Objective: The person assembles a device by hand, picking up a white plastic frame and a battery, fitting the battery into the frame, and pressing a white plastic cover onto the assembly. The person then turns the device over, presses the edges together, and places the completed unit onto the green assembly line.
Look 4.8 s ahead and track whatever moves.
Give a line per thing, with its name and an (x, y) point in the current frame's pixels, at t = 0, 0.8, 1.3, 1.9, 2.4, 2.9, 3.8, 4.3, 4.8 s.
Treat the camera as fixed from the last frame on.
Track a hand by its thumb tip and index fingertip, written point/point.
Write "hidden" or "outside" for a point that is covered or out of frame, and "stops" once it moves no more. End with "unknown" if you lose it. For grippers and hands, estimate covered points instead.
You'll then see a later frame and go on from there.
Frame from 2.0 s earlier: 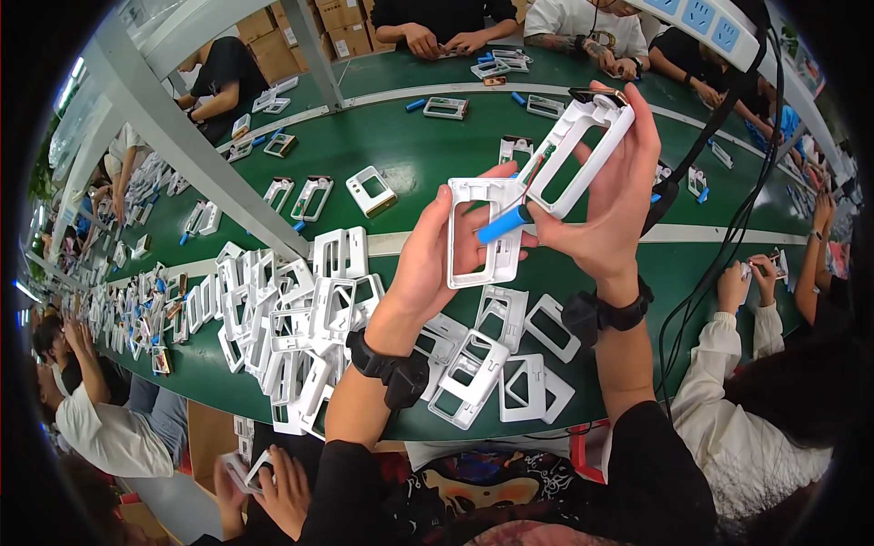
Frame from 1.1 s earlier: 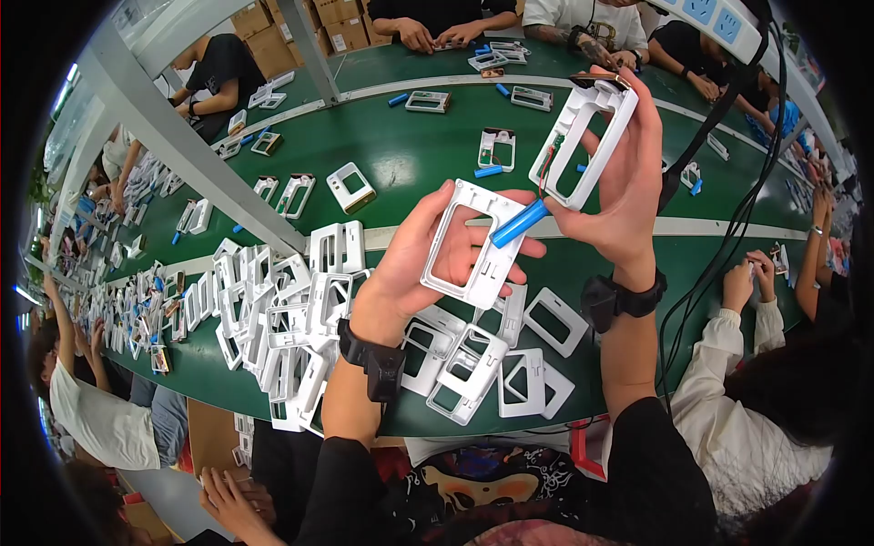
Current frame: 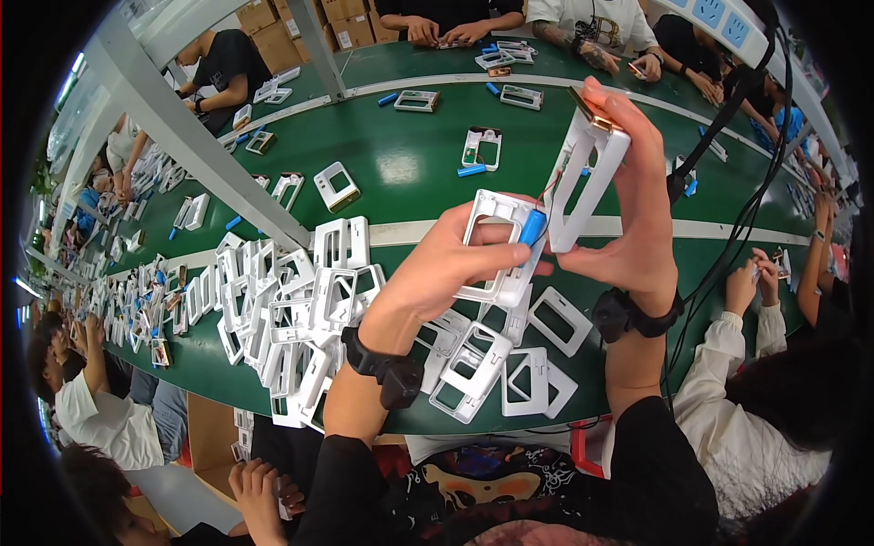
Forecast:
white plastic frame: (498, 247) (473, 218) (468, 220) (462, 224) (491, 234) (497, 232) (501, 231) (492, 223) (480, 226)
white cover with gold end: (584, 175) (519, 213) (511, 219) (507, 219) (578, 139) (551, 158) (548, 169) (543, 184) (515, 228)
blue cylindrical battery: (531, 229) (499, 195) (494, 188) (509, 205) (530, 226) (521, 219) (506, 207) (500, 199) (510, 211)
left hand: (520, 229)/(539, 217) (503, 223)/(494, 161) (504, 230)/(493, 166) (478, 201)/(484, 165) (492, 199)/(507, 190) (480, 196)/(505, 196) (463, 189)/(514, 196) (460, 179)/(505, 185) (455, 174)/(503, 182)
right hand: (550, 245)/(599, 94) (525, 259)/(520, 132) (525, 256)/(503, 149) (523, 254)/(502, 149) (547, 191)/(607, 84) (529, 190)/(584, 106) (529, 216)/(572, 114) (527, 236)/(562, 130) (528, 271)/(504, 165)

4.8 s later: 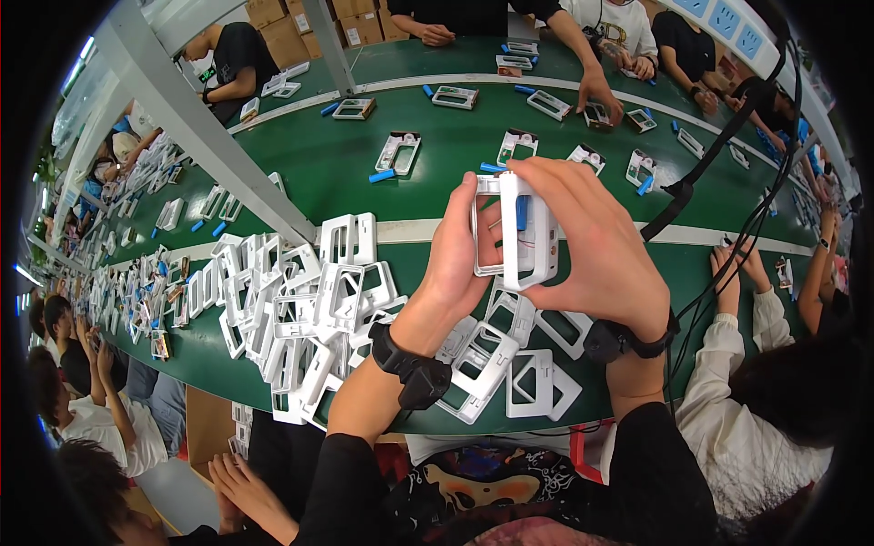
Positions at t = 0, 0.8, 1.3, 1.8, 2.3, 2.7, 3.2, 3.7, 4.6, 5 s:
white cover with gold end: (527, 229) (537, 229) (534, 230) (531, 237) (533, 236) (523, 241) (513, 248) (519, 240) (531, 237) (530, 228)
left hand: (468, 172)/(514, 183) (507, 206)/(519, 183) (517, 220)/(490, 165) (519, 225)/(493, 163) (522, 225)/(499, 172) (521, 213)/(514, 186) (521, 212)/(513, 189) (525, 225)/(517, 191) (536, 254)/(520, 179) (536, 258)/(519, 170)

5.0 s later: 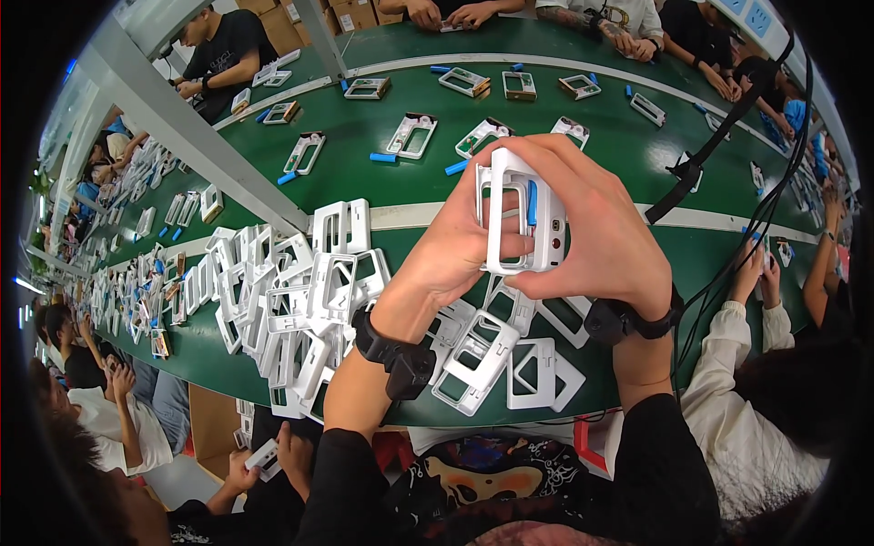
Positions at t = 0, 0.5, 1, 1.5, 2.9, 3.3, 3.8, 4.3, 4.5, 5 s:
white plastic frame: (500, 216) (501, 216) (505, 216) (507, 219) (473, 214) (501, 180) (526, 173) (497, 178) (496, 177) (471, 169)
white cover with gold end: (526, 213) (522, 213) (525, 215) (519, 216) (478, 214) (500, 190) (522, 182) (496, 191) (495, 190) (471, 166)
left hand: (534, 245)/(514, 150) (539, 250)/(512, 146) (525, 238)/(519, 150) (478, 165)/(527, 166) (470, 185)/(477, 149) (501, 211)/(490, 145) (473, 184)/(463, 134) (468, 201)/(453, 139) (462, 198)/(447, 150) (425, 157)/(423, 153)
right hand: (527, 265)/(506, 149) (523, 265)/(505, 147) (526, 268)/(509, 148) (521, 267)/(501, 150) (475, 273)/(486, 141) (519, 216)/(521, 139) (528, 191)/(531, 125) (539, 225)/(530, 163) (539, 227)/(526, 150) (538, 205)/(526, 127)

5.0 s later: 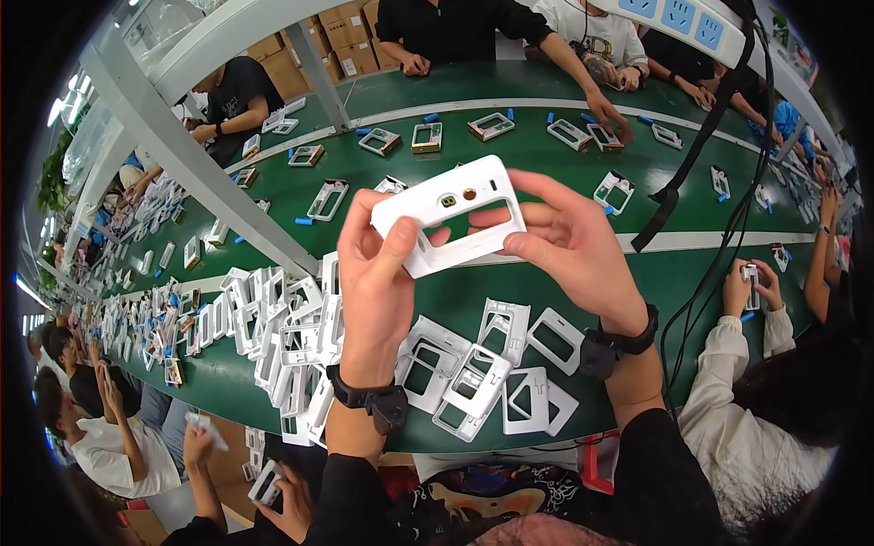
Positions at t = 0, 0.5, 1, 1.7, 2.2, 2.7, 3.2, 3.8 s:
white plastic frame: (448, 217) (459, 218) (487, 309) (498, 300) (467, 260) (474, 218) (474, 209) (468, 203)
white cover with gold end: (448, 214) (460, 229) (487, 292) (498, 303) (467, 273) (474, 215) (474, 206) (468, 200)
left hand: (407, 210)/(408, 205) (438, 291)/(398, 216) (473, 286)/(461, 242) (480, 331)/(477, 284) (471, 317)/(438, 269) (456, 251)/(429, 194) (433, 227)/(409, 182) (286, 213)/(266, 177)
right hand: (508, 243)/(497, 175) (521, 251)/(515, 190) (514, 274)/(514, 222) (521, 322)/(519, 284) (529, 311)/(521, 258) (524, 233)/(513, 232) (519, 207)/(513, 228) (491, 191)/(495, 196)

